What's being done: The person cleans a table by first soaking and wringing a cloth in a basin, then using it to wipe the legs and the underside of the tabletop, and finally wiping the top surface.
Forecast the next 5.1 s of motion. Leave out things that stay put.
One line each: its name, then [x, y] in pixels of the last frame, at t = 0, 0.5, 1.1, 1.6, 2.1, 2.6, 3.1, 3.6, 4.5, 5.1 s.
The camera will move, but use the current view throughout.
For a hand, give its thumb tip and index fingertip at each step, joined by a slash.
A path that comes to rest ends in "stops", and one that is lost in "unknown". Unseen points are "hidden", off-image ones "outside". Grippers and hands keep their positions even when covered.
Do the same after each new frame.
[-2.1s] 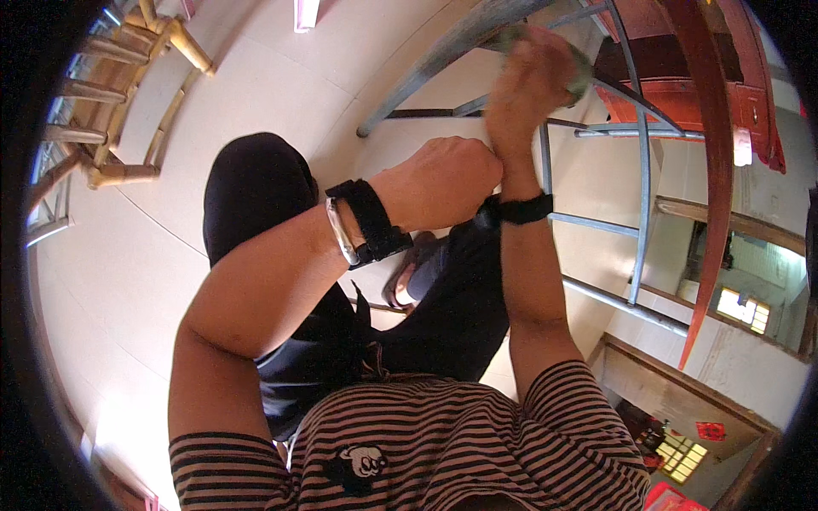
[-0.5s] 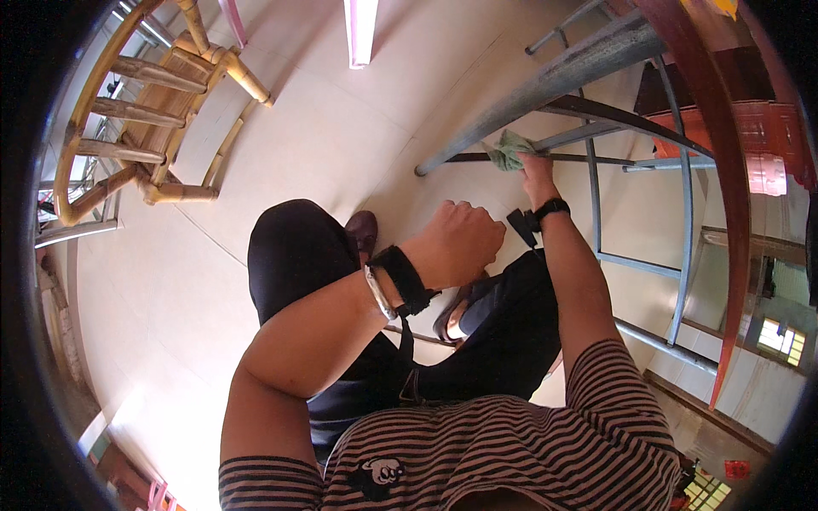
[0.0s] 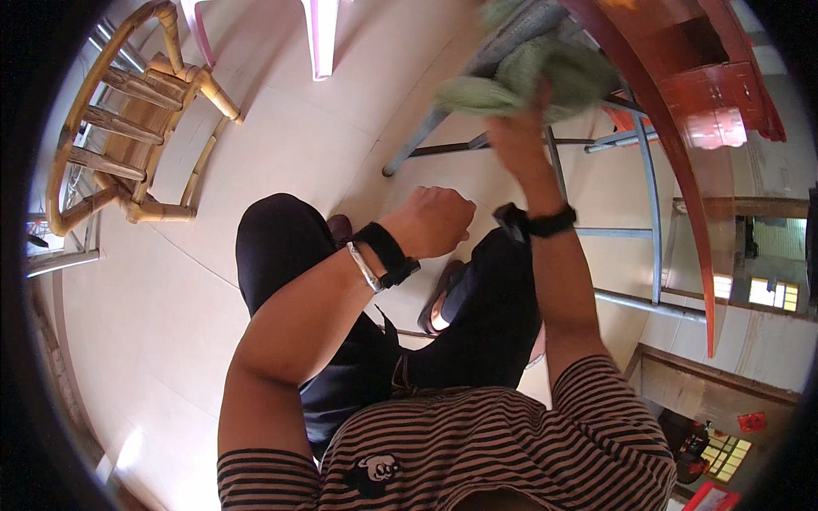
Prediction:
green cloth: [537, 77] [551, 99] [603, 112] [508, 149] [539, 150] [491, 150] [508, 169] [438, 156] [555, 131] [606, 82]
left hand: [461, 237]/[456, 219] [464, 213]/[460, 195] [446, 73]/[447, 81] [330, 115]/[331, 119] [335, 154]/[342, 173] [354, 123]/[359, 153] [336, 133]/[340, 157] [345, 121]/[346, 137] [336, 94]/[339, 111] [361, 99]/[364, 107]
right hand: [491, 104]/[502, 70] [555, 106]/[564, 75] [608, 113]/[612, 100] [524, 136]/[523, 133] [562, 143]/[566, 145] [495, 154]/[490, 145] [530, 144]/[520, 144] [447, 125]/[438, 120] [589, 142]/[580, 127] [559, 117]/[561, 97]

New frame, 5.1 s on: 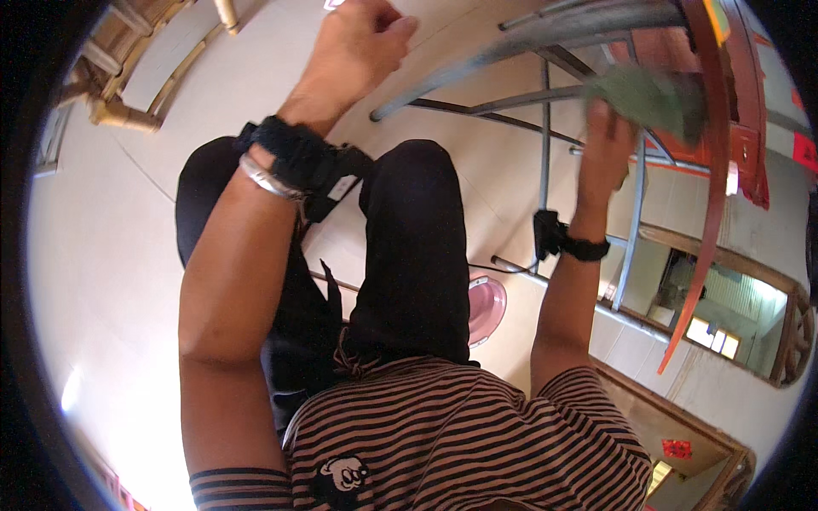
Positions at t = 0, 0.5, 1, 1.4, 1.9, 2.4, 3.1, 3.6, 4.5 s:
green cloth: [645, 98] [594, 114] [565, 87] [598, 118] [557, 104] [507, 103] [505, 129] [427, 89] [534, 42]
left hand: [413, 23]/[406, 35] [362, 23]/[350, 32] [400, 47]/[382, 54] [449, 58]/[432, 60] [464, 25]/[455, 36] [467, 57]/[478, 81] [479, 104]/[480, 118] [433, 55]/[448, 42] [541, 51]/[533, 10]
right hand: [593, 112]/[598, 95] [614, 91]/[616, 82] [588, 90]/[597, 72] [608, 114]/[621, 93] [619, 131]/[609, 93] [539, 127]/[545, 95] [550, 106]/[551, 83] [417, 165]/[409, 103] [705, 272]/[708, 250]

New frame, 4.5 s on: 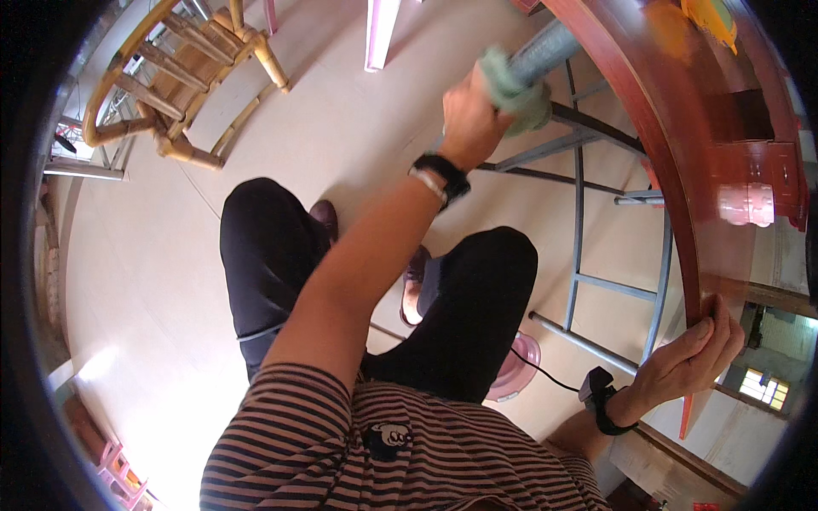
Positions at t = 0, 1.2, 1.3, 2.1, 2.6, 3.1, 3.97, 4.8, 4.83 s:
green cloth: [515, 92] [454, 150] [466, 145] [412, 167] [425, 174] [468, 147] [519, 97] [648, 374] [648, 375]
left hand: [525, 100]/[507, 60] [508, 143]/[497, 126] [512, 143]/[501, 125] [410, 161]/[418, 166] [417, 157]/[432, 163] [453, 103]/[472, 106] [455, 38]/outside [555, 14]/outside [555, 14]/outside
right hand: [711, 322]/[722, 295] [698, 291]/[724, 304] [705, 294]/[720, 315] [696, 310]/[726, 321] [694, 305]/[725, 315] [680, 282]/[719, 281] [540, 105]/[550, 74] [650, 384]/[657, 385] [649, 379]/[658, 378]

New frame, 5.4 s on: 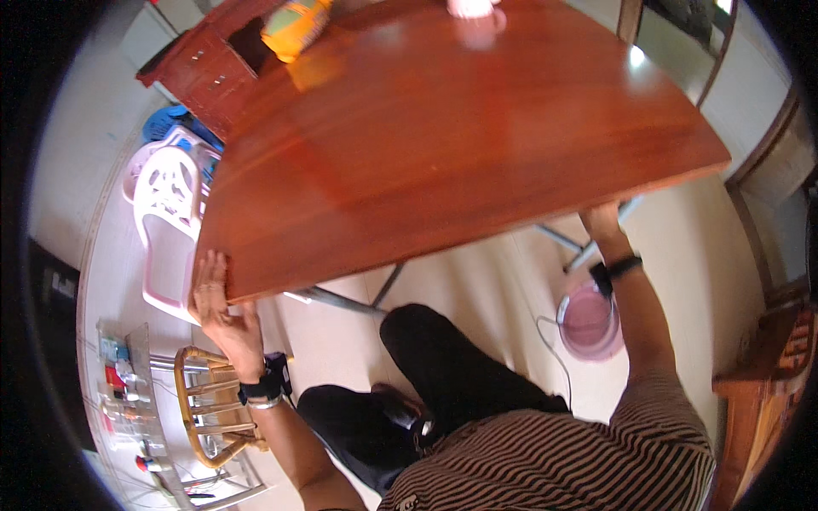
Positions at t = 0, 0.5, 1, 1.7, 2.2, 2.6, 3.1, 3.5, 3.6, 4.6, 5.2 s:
green cloth: [647, 224] [669, 247] [527, 298] [646, 164] [682, 120] [732, 232] [631, 316] [391, 204] [396, 233] [569, 214] [530, 108]
red-brown wooden folding table: [441, 128] [424, 106] [392, 118] [422, 121] [475, 101] [524, 96] [487, 96] stops
left hand: [245, 290]/[223, 256] [194, 278]/[207, 259] [202, 288]/[211, 262] [321, 351]/[324, 311] [584, 347]/[543, 291] [675, 354]/[653, 259] [484, 281]/[494, 276] [351, 262]/[360, 263] [343, 259]/[353, 259] [365, 282]/[367, 280] [368, 286]/[366, 281]
right hand: [578, 192]/[575, 169] [690, 209]/[676, 180] [613, 186]/[599, 181] [662, 103]/[654, 103] [675, 83]/[666, 88] [751, 176]/[736, 167] [557, 215]/[605, 167] [452, 159]/[390, 115] [479, 186]/[415, 145] [599, 192]/[608, 144] [543, 84]/[551, 86]

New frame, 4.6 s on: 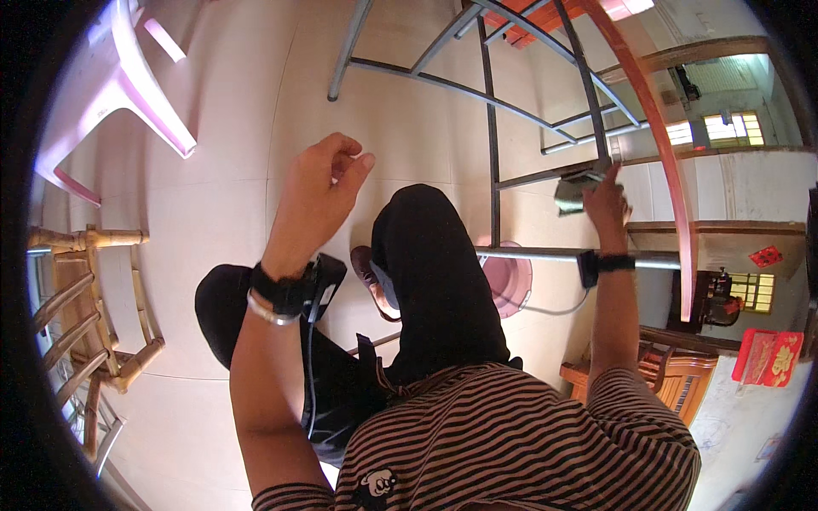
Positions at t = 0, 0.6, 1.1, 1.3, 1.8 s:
green cloth: [578, 190] [563, 78] [581, 150] [573, 181] [497, 141]
left hand: [367, 154]/[358, 152] [373, 164]/[360, 154] [366, 185]/[357, 168] [361, 191]/[351, 174] [309, 172]/[300, 169]
right hand: [588, 184]/[621, 158] [577, 68]/[580, 74] [600, 148]/[607, 143] [591, 171]/[611, 160] [362, 236]/[339, 187]

